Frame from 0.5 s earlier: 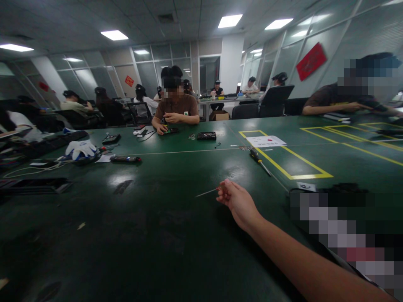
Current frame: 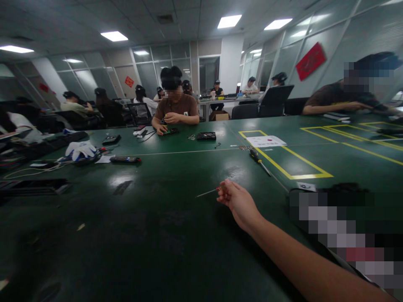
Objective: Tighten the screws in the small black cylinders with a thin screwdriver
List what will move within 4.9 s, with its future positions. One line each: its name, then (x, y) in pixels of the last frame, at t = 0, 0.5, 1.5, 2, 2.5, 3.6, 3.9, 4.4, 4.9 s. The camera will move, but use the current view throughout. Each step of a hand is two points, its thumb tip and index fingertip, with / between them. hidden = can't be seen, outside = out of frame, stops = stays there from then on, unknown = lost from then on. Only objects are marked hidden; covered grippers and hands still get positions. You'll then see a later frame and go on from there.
thin red-handled screwdriver: (217, 190) (218, 187) (214, 190) (212, 191) (218, 193) (214, 201) (213, 202) (212, 201) (214, 198)
small black cylinder: hidden (79, 179) (193, 195) stops
right hand: (223, 178)/(220, 185) (219, 181)/(219, 185) (218, 187)/(214, 183) (216, 190)/(211, 187) (222, 193)/(218, 192) (217, 200)/(213, 201) (217, 202)/(212, 202) (217, 203)/(211, 202) (218, 200)/(214, 199)

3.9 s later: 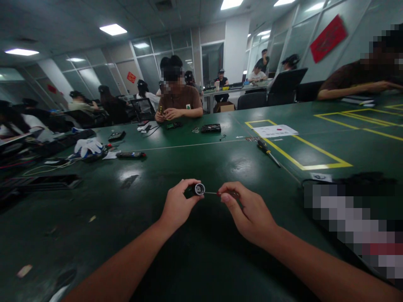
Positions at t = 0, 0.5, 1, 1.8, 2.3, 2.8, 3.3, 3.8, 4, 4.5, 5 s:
thin red-handled screwdriver: (219, 194) (218, 193) (220, 190) (220, 190) (219, 191) (219, 190) (220, 185) (224, 181) (222, 183) (218, 191) (223, 185)
right hand: (223, 193)/(218, 194) (223, 195)/(217, 194) (224, 191)/(219, 190) (224, 191)/(220, 191) (223, 193)/(218, 192) (225, 187)/(220, 192) (225, 178)/(222, 179) (232, 172)/(227, 175) (229, 176)/(224, 178) (223, 185)/(217, 189) (230, 172)/(226, 179)

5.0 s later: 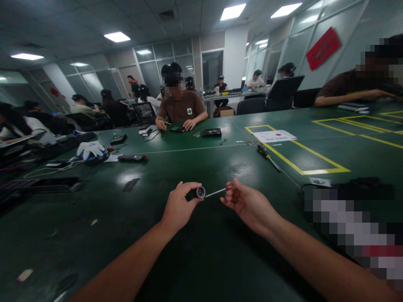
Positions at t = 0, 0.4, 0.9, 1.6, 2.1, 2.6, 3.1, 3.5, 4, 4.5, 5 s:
thin red-handled screwdriver: (225, 190) (224, 188) (223, 187) (223, 191) (227, 186) (223, 188) (223, 188) (219, 194) (225, 189) stops
right hand: (232, 177)/(228, 184) (231, 180)/(226, 182) (228, 184)/(223, 183) (227, 184)/(225, 185) (235, 176)/(230, 181) (229, 183)/(224, 183) (230, 183)/(225, 183) (225, 191)/(218, 192) (231, 179)/(228, 185) (229, 182)/(225, 184) (229, 183)/(226, 184)

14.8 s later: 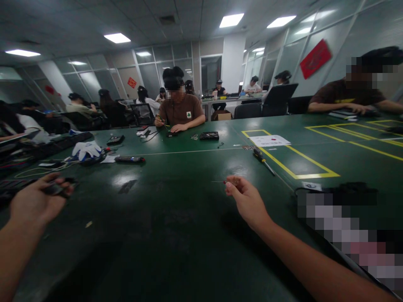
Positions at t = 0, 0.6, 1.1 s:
thin red-handled screwdriver: (225, 182) (235, 191) (225, 192)
right hand: (227, 181)/(225, 179) (239, 178)/(236, 185) (230, 188)/(226, 185)

